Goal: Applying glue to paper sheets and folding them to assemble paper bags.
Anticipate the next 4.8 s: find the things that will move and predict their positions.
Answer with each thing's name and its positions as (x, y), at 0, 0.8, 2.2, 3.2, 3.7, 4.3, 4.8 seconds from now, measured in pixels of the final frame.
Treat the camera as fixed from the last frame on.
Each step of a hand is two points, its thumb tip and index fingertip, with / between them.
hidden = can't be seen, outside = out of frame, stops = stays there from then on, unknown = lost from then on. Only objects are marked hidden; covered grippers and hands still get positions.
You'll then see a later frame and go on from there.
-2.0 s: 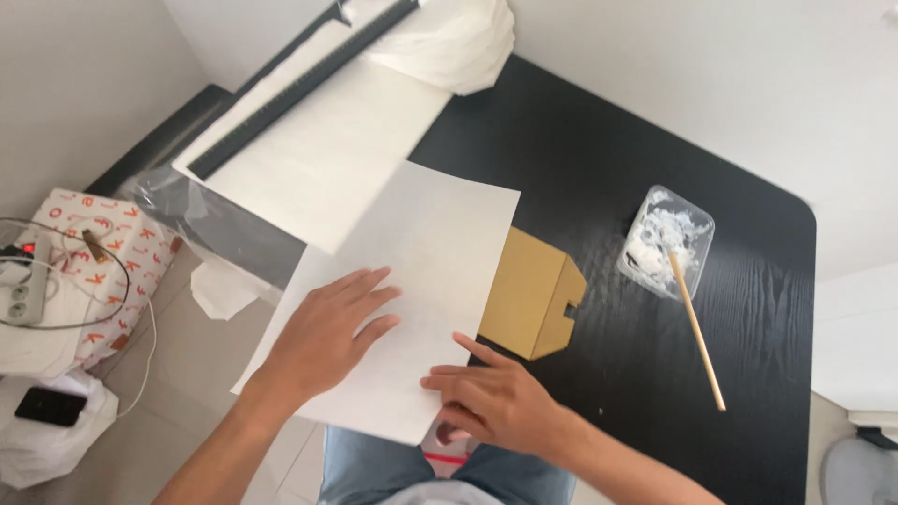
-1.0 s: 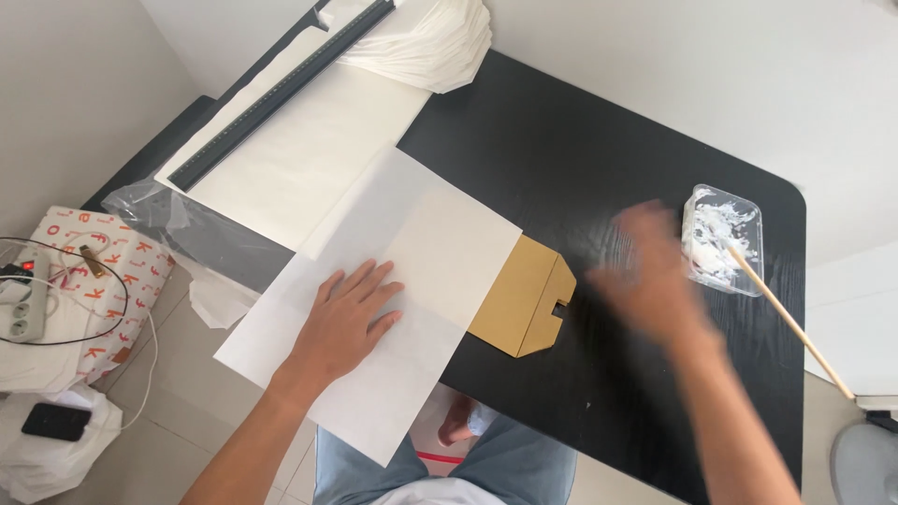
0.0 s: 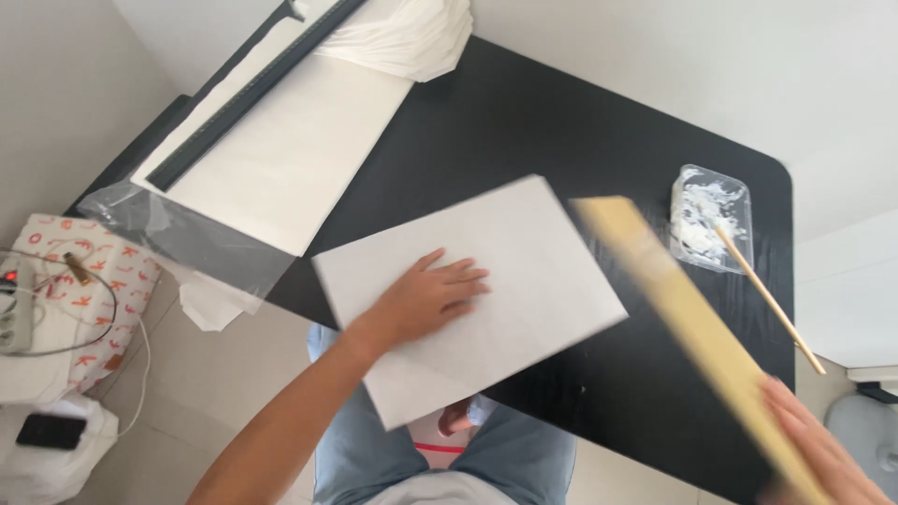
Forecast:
white paper sheet: (466, 295) (481, 301) (478, 289) (478, 287) (478, 288) (483, 284) (485, 281)
brown cardboard template: (699, 339) (483, 264) (484, 246) (483, 245) (483, 244) (495, 239) (496, 236)
left hand: (464, 300)/(480, 287) (406, 280)/(421, 264) (420, 265)/(426, 244) (421, 265)/(426, 242) (422, 265)/(425, 242) (430, 257)/(438, 231) (430, 254)/(436, 233)
right hand: (791, 477)/(771, 408) (516, 283)/(537, 232) (550, 253)/(545, 239) (545, 257)/(543, 236) (541, 258)/(541, 234) (553, 261)/(555, 237) (549, 259)/(556, 238)

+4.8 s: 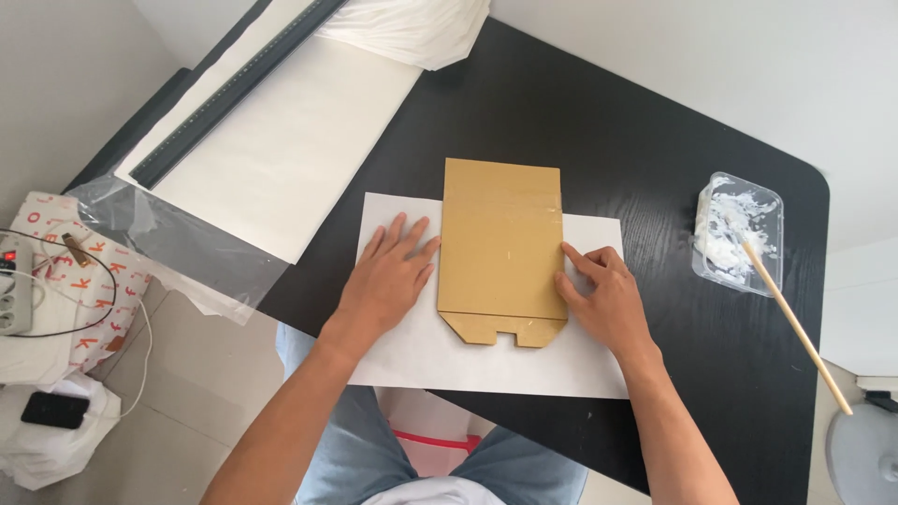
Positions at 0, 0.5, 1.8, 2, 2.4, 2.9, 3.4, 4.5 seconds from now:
left hand: (430, 267)/(438, 243) (434, 267)/(439, 244) (427, 269)/(438, 244) (426, 268)/(436, 244) (423, 267)/(435, 244) (422, 268)/(435, 243) (422, 266)/(435, 244) (399, 279)/(376, 250)

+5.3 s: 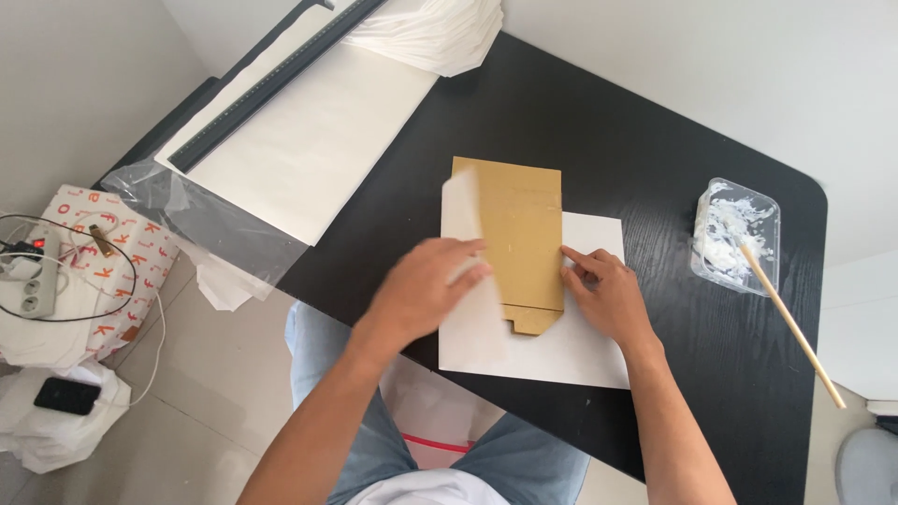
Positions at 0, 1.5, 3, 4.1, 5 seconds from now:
white paper sheet: (508, 292) (511, 290) (513, 287) (504, 273) (506, 273)
brown cardboard template: (515, 243) (517, 232) (518, 235) (498, 215) (497, 209)
left hand: (478, 263)/(483, 243) (465, 281)/(481, 254) (429, 365)/(449, 348) (432, 318)/(446, 295) (461, 270)/(478, 251)
right hand: (562, 270)/(564, 253) (488, 251)/(489, 213) (489, 254)/(489, 216) (476, 246)/(467, 210) (474, 247)/(469, 206)

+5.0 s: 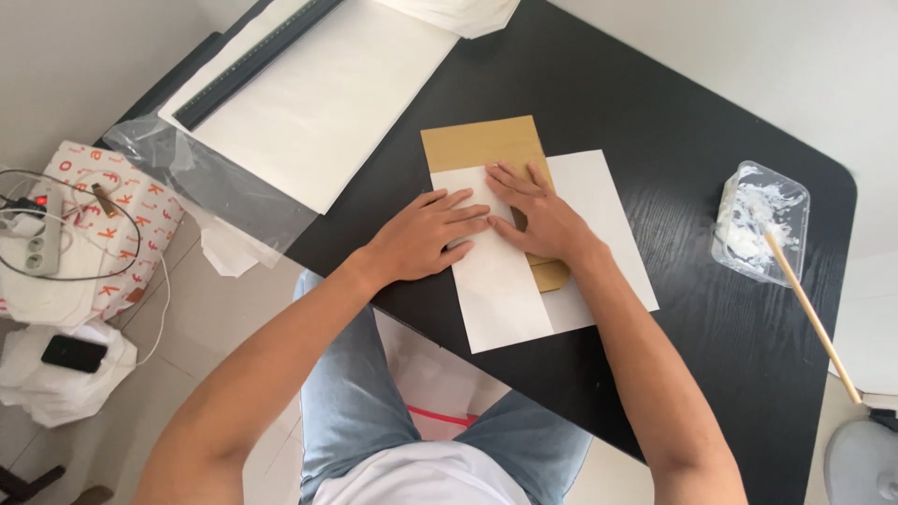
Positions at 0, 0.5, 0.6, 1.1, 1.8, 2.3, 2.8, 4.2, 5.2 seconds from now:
brown cardboard template: (512, 182) (520, 190) (519, 193) (517, 191) (480, 144) stops
left hand: (473, 245)/(492, 225) (472, 243)/(494, 228) (472, 243)/(493, 227) (472, 244)/(491, 228) (475, 236)/(492, 222) (479, 215)/(487, 208) (477, 210)/(502, 208) (477, 213)/(490, 216) (478, 212)/(485, 210)
right hand: (487, 222)/(484, 178) (576, 197)/(610, 168) (579, 200)/(614, 180) (602, 210)/(618, 213) (497, 229)/(502, 222) (500, 229)/(494, 208) (556, 185)/(551, 172) (573, 265)/(612, 275) (506, 220)/(500, 188)

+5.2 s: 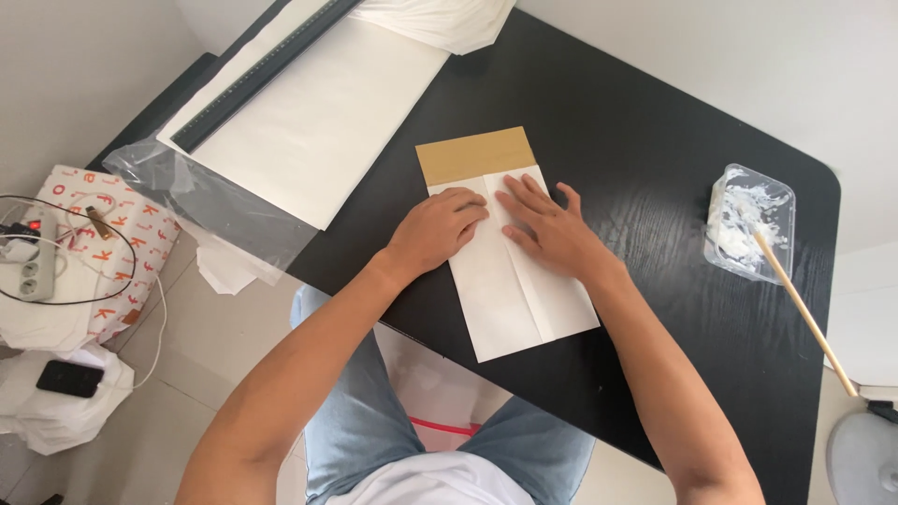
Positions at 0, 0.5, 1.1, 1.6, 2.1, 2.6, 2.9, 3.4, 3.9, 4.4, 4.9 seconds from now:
white paper sheet: (512, 260) (509, 260) (505, 256) (504, 256) (504, 258) (507, 256) (504, 255) (503, 257) (487, 294) (490, 302) (512, 291)
brown cardboard template: (476, 156) (476, 156) (476, 156) (476, 156) (476, 156) (476, 156) (476, 156) (476, 156) (430, 197) (431, 206) (463, 234)
left hand: (475, 222)/(482, 219) (454, 257)/(466, 232) (449, 279)/(463, 248) (478, 417)/(492, 377) (472, 248)/(474, 241) (481, 235)/(497, 227) (476, 236)/(492, 233) (475, 236)/(486, 236) (453, 284)/(469, 276) (445, 283)/(457, 279) (451, 288)/(463, 285)
right hand: (502, 230)/(495, 198) (498, 232)/(492, 198) (485, 238)/(479, 198) (481, 238)/(478, 198) (549, 204)/(532, 176) (524, 241)/(509, 226) (553, 230)/(555, 199) (575, 305)/(606, 234) (523, 373)/(527, 320) (497, 352)/(531, 311) (673, 292)/(680, 289)

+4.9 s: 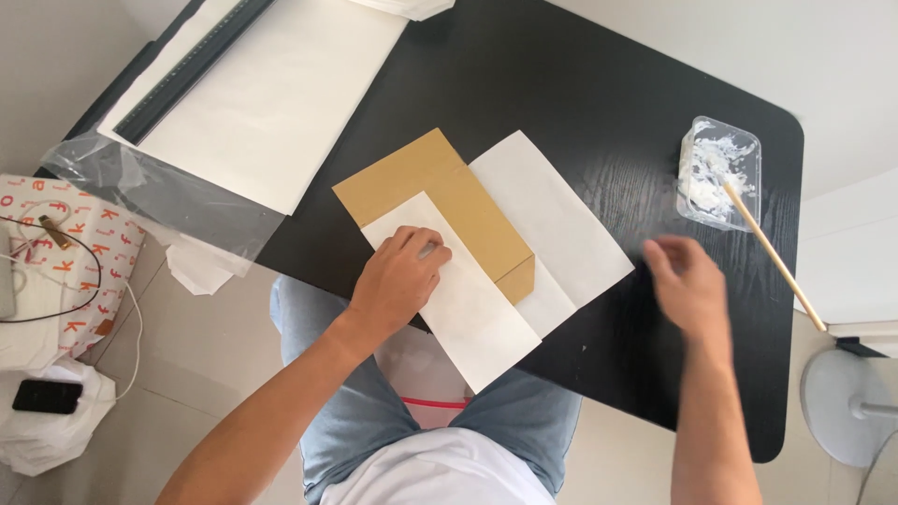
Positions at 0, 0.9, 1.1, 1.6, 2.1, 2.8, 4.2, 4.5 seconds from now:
clear plastic glue tub: (720, 175) (692, 159) (694, 157) (698, 157) (695, 155) (691, 161) (692, 158) (697, 155)
wooden-handled glue brush: (770, 250) (814, 205) (824, 172) (834, 149) stops
left hand: (429, 263)/(441, 259) (580, 170)/(588, 176) (614, 140)/(621, 147) (647, 169)/(639, 183) (640, 166)/(637, 184) (644, 167)/(653, 165) (650, 170)/(646, 159) (645, 148)/(647, 142)
right hand: (649, 247)/(655, 244) (783, 178)/(755, 178) (776, 157)/(765, 162) (803, 149)/(788, 160) (767, 142)/(758, 145) (758, 154)/(744, 149) (809, 137)/(796, 140) (824, 149)/(829, 145)

